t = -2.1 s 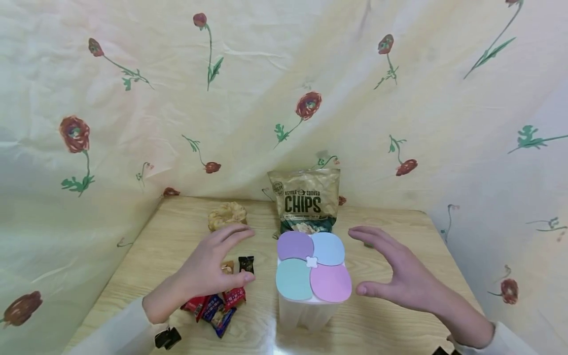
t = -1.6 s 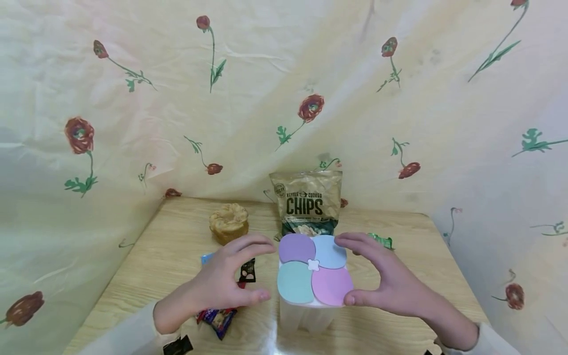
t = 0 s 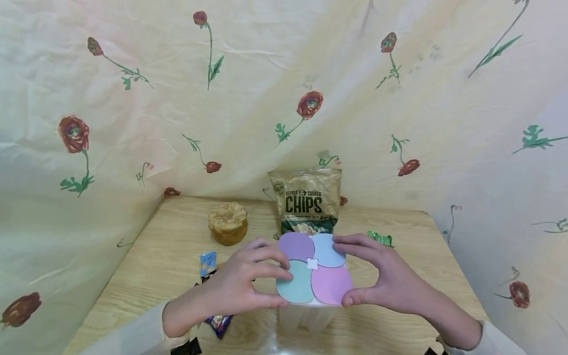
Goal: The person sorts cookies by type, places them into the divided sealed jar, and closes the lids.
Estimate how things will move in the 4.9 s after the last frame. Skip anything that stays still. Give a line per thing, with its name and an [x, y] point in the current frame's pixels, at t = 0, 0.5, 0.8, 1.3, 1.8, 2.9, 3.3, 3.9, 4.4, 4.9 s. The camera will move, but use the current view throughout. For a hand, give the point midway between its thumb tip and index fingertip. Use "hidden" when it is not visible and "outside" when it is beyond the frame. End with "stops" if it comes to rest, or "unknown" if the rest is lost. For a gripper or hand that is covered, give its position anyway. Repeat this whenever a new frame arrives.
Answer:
mint green jar flap lid: [295, 282] [296, 282] [298, 278] [300, 276] [307, 268] [312, 265] [312, 266] [309, 263] stops
left hand: [300, 294] [300, 294] [303, 290] [296, 278] [308, 259] [314, 255] [314, 255] [283, 241] [232, 242] [213, 256]
right hand: [345, 273] [346, 275] [346, 275] [347, 276] [345, 276] [337, 283] stops

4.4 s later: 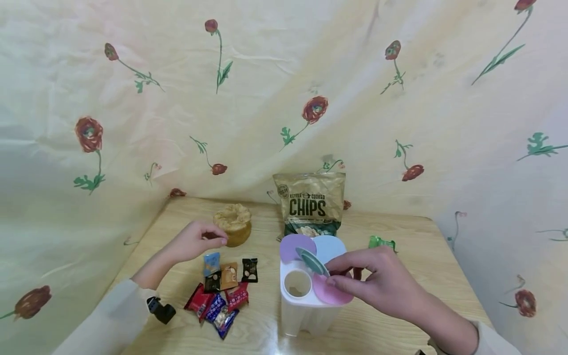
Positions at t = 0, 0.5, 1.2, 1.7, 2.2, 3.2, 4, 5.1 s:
light blue cookie packet: [211, 262] [211, 262] [213, 261] [213, 260] [210, 259] [234, 240] [288, 258] [301, 275]
left hand: [236, 242] [217, 256] [219, 259] [219, 259] [217, 258] [237, 237] [284, 254] [303, 274]

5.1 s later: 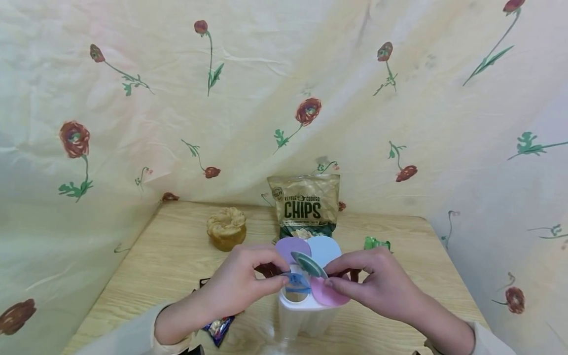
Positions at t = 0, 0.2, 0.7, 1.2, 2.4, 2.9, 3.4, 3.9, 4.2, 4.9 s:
light blue cookie packet: [296, 282] [297, 282] [296, 288] hidden [290, 294] stops
black cookie packet: [245, 275] [245, 275] [245, 275] [245, 275] [245, 275] [245, 275] [244, 275] [243, 272] [241, 269] [245, 259]
left hand: [299, 279] [303, 279] [306, 285] [301, 285] [255, 260] [255, 264] [255, 266] [254, 265] [251, 261] [253, 252]

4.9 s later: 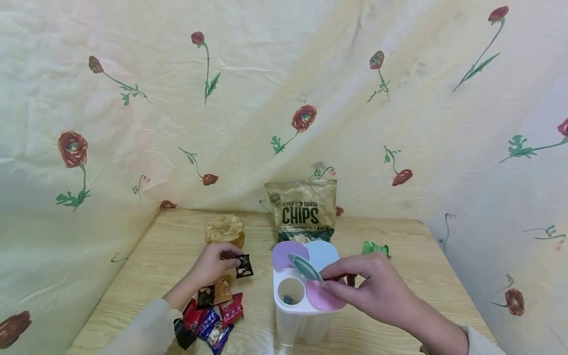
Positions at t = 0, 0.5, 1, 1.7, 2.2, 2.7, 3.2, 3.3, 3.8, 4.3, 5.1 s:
black cookie packet: [243, 265] [248, 253] [260, 254] [286, 275] [291, 285] [295, 290] [293, 290] [293, 290] [296, 287] [295, 291] hidden
left hand: [251, 258] [253, 248] [260, 250] [285, 273] [293, 281] [300, 284] [299, 283] [299, 283] [302, 285] [306, 292] [283, 268]

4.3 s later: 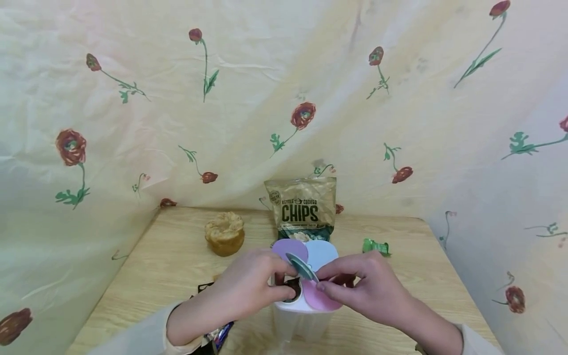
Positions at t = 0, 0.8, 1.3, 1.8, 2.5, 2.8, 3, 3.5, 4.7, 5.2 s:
orange cookie packet: [221, 287] [221, 287] [221, 287] [221, 287] [221, 285] [221, 285] [220, 284] [217, 279] [244, 261] [261, 261]
left hand: [304, 290] [281, 266] [246, 259] [233, 270] [232, 279] [231, 279] [230, 279] [229, 274] [250, 252] [259, 255]

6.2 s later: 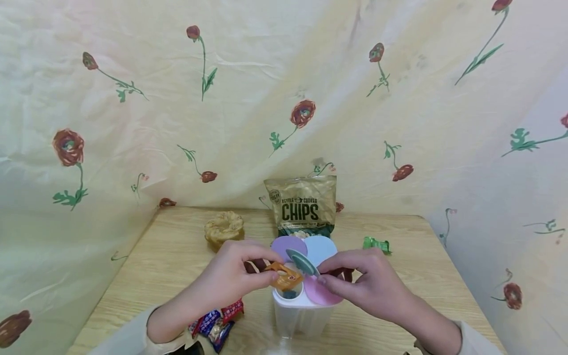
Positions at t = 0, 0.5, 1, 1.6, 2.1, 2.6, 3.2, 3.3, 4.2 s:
orange cookie packet: [286, 277] [290, 286] [291, 290] hidden hidden hidden hidden hidden hidden
left hand: [291, 269] [303, 284] [301, 286] [303, 289] [283, 268] [237, 262] [218, 284] stops

